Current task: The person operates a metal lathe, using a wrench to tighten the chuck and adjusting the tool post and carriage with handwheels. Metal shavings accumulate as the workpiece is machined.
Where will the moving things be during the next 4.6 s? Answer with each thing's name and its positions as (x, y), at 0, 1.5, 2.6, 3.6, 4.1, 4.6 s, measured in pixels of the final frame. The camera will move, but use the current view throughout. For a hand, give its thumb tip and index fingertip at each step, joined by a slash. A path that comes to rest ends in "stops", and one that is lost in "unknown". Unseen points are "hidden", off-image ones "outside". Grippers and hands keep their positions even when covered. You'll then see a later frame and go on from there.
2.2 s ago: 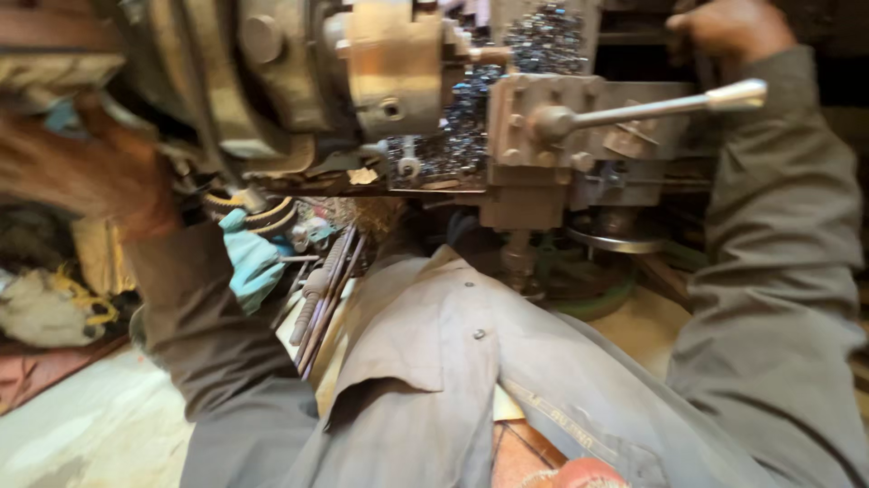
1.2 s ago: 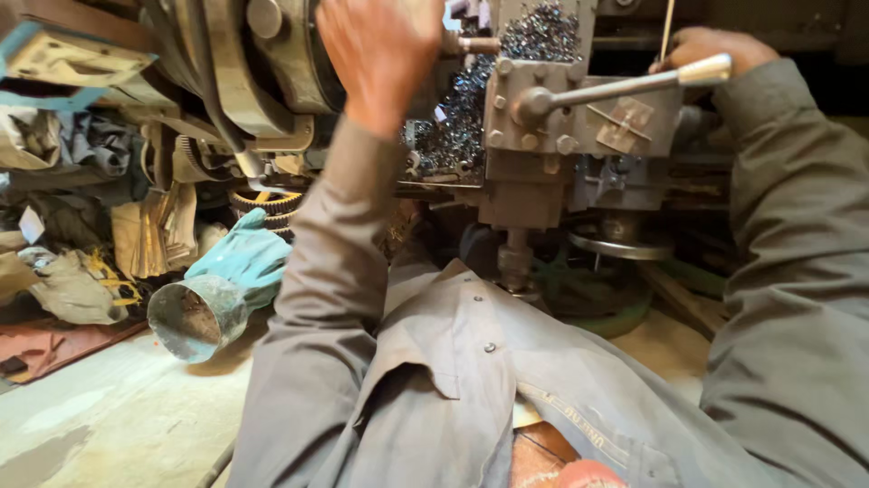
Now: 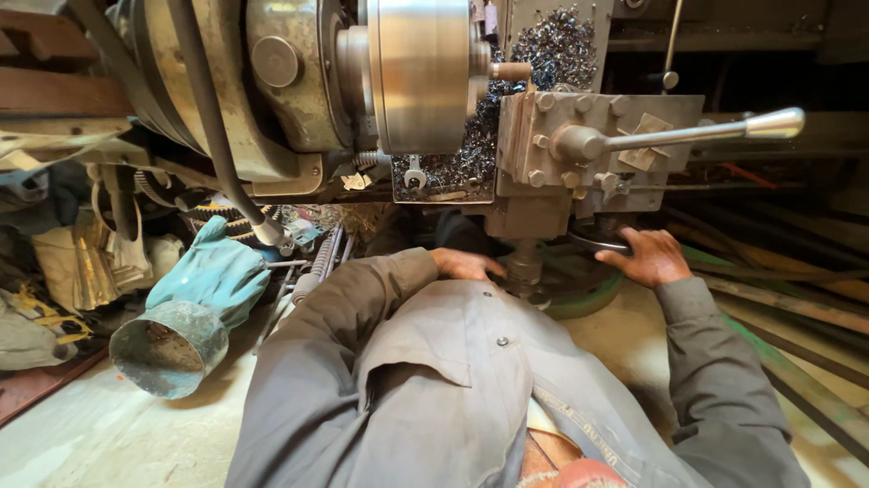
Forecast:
right hand: (596, 257)/(619, 235) (580, 254)/(612, 247) (652, 219)/(663, 211) (578, 255)/(606, 247) (575, 256)/(602, 248) (641, 232)/(656, 219)

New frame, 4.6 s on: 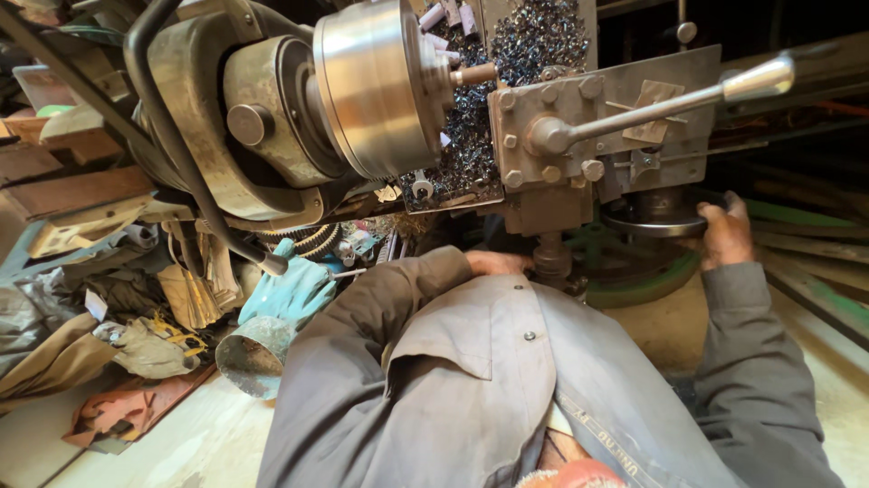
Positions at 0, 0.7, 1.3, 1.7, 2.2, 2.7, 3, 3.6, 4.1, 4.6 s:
left hand: (539, 297)/(556, 271) (528, 292)/(545, 272) (521, 295)/(536, 275) (521, 297)/(538, 279) (525, 294)/(539, 277) (528, 292)/(530, 287) (522, 295)/(542, 268) (529, 299)/(560, 278) (528, 294)/(552, 275) (531, 301)/(547, 281)
right hand: (701, 200)/(722, 182) (650, 241)/(669, 209) (627, 238)/(648, 223) (621, 234)/(645, 225) (677, 239)/(675, 214) (654, 245)/(676, 223) (642, 245)/(669, 228) (627, 242)/(662, 233) (693, 225)/(687, 197) (646, 246)/(673, 224)

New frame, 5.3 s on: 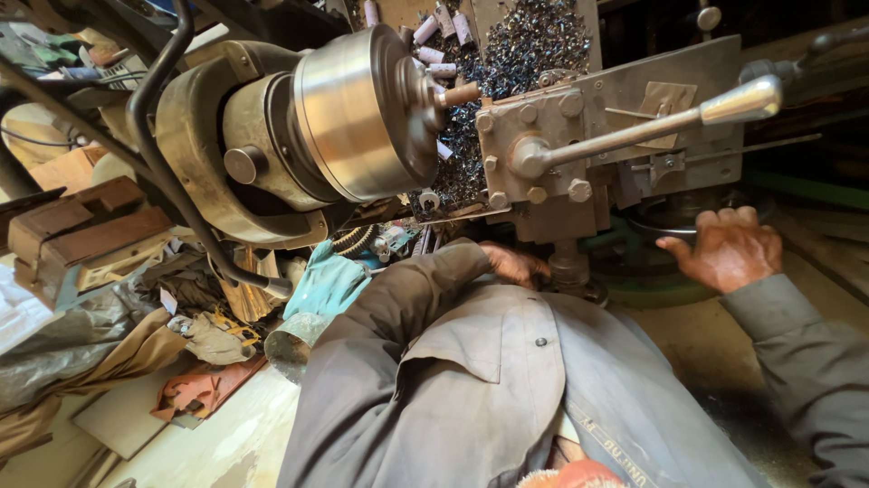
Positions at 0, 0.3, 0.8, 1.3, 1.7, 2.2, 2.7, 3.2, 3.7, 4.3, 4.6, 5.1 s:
small steel handwheel: (576, 290) (574, 287) (574, 287) (575, 289) (574, 288) (575, 287) (580, 294) (597, 298) (604, 289) (608, 290) stops
left hand: (542, 305)/(573, 288) (544, 307)/(566, 290) (545, 300)/(556, 278) (541, 306)/(563, 283) (544, 306)/(560, 287) (543, 304)/(566, 288) (562, 291)/(574, 285) (580, 278)/(595, 281) (511, 283)/(520, 272) (505, 290)/(514, 284) (503, 290)/(512, 281) (500, 290)/(509, 278)
right hand: (659, 244)/(705, 235) (704, 245)/(731, 223) (689, 247)/(721, 214) (663, 245)/(707, 236) (700, 249)/(723, 227) (735, 210)/(747, 199) (617, 315)/(614, 299) (575, 291)/(573, 286) (626, 295)/(622, 304) (616, 283)/(614, 286) (590, 291)/(592, 288) (580, 288)/(578, 284)

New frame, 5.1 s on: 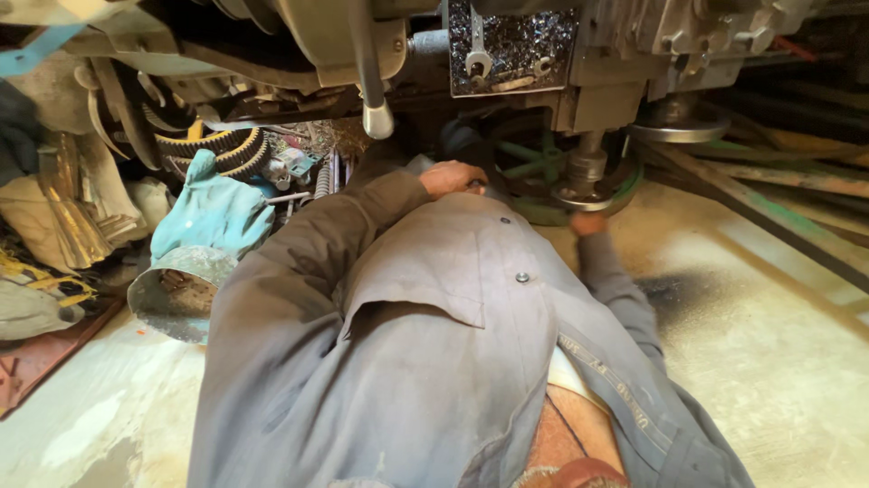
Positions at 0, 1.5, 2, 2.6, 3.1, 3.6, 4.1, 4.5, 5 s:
small steel handwheel: (584, 197) (571, 194) (576, 195) (569, 203) (565, 205) (562, 207) (555, 208) (558, 209) (564, 204)
left hand: (488, 191)/(490, 182) (563, 182)/(558, 187) (582, 177)/(590, 174) (556, 194)/(548, 200) (555, 195)/(547, 201) (564, 193)/(562, 193) (531, 189)/(527, 186) (535, 207)/(541, 178) (549, 215)/(543, 204)
right hand: (559, 190)/(553, 189) (671, 110)/(695, 93) (660, 141)/(683, 132) (666, 117)/(685, 118) (677, 157)/(700, 158) (576, 223)/(581, 224) (529, 225)/(525, 230) (576, 220)/(562, 223) (605, 183)/(611, 169)

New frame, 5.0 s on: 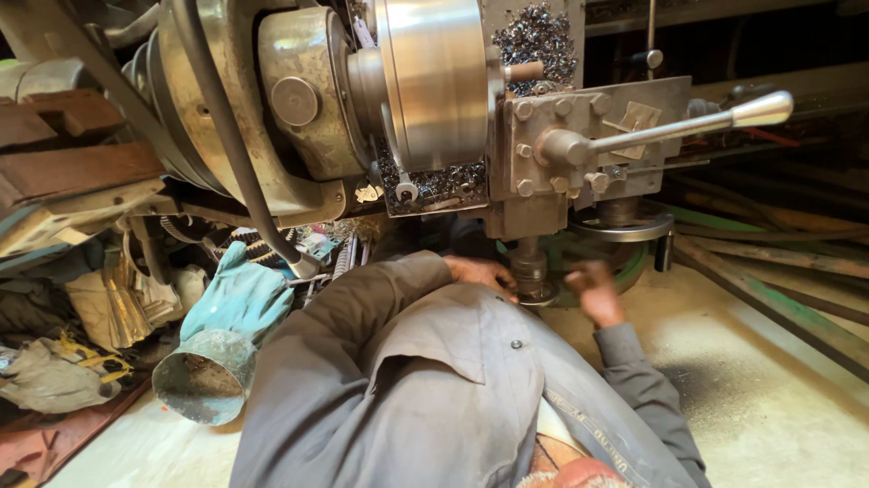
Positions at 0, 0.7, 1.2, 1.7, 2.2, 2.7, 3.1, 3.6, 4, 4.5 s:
metal plate gauge with pin: (637, 130) (637, 130) (637, 130) (637, 130) (637, 130) (637, 125) (649, 110) (569, 53) stops
left hand: (516, 305)/(517, 292) (518, 304)/(520, 296) (512, 303)/(515, 293) (510, 302)/(514, 296) (509, 301)/(514, 295) (502, 279)/(504, 268) stops
right hand: (575, 270)/(582, 256) (657, 203)/(671, 193) (659, 195)/(661, 187) (659, 194)/(652, 191) (714, 186)/(727, 171) (622, 156)/(658, 111) (650, 118)/(667, 87) (572, 58)/(573, 33) (563, 58)/(559, 29) (563, 54)/(562, 32)

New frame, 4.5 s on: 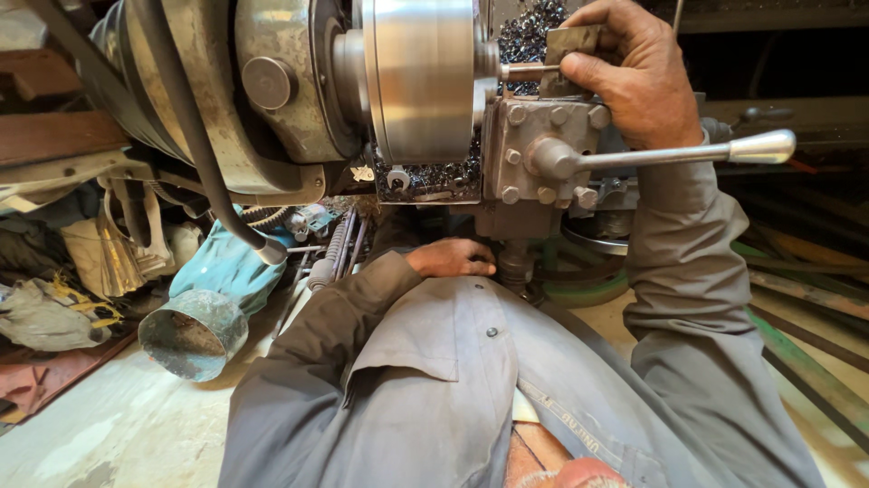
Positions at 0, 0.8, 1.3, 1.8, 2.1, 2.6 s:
metal plate gauge with pin: (570, 61) (640, 140) (633, 142) stops
left hand: (491, 273)/(491, 265) (490, 297)/(516, 287) (493, 292)/(508, 273) (495, 288)/(504, 268) (488, 293)/(500, 269) (485, 298)/(502, 276)
right hand: (564, 60)/(566, 36) (612, 186)/(629, 151) (643, 246)/(663, 215) (620, 253)/(631, 232) (596, 250)/(616, 241) (568, 240)/(581, 245)

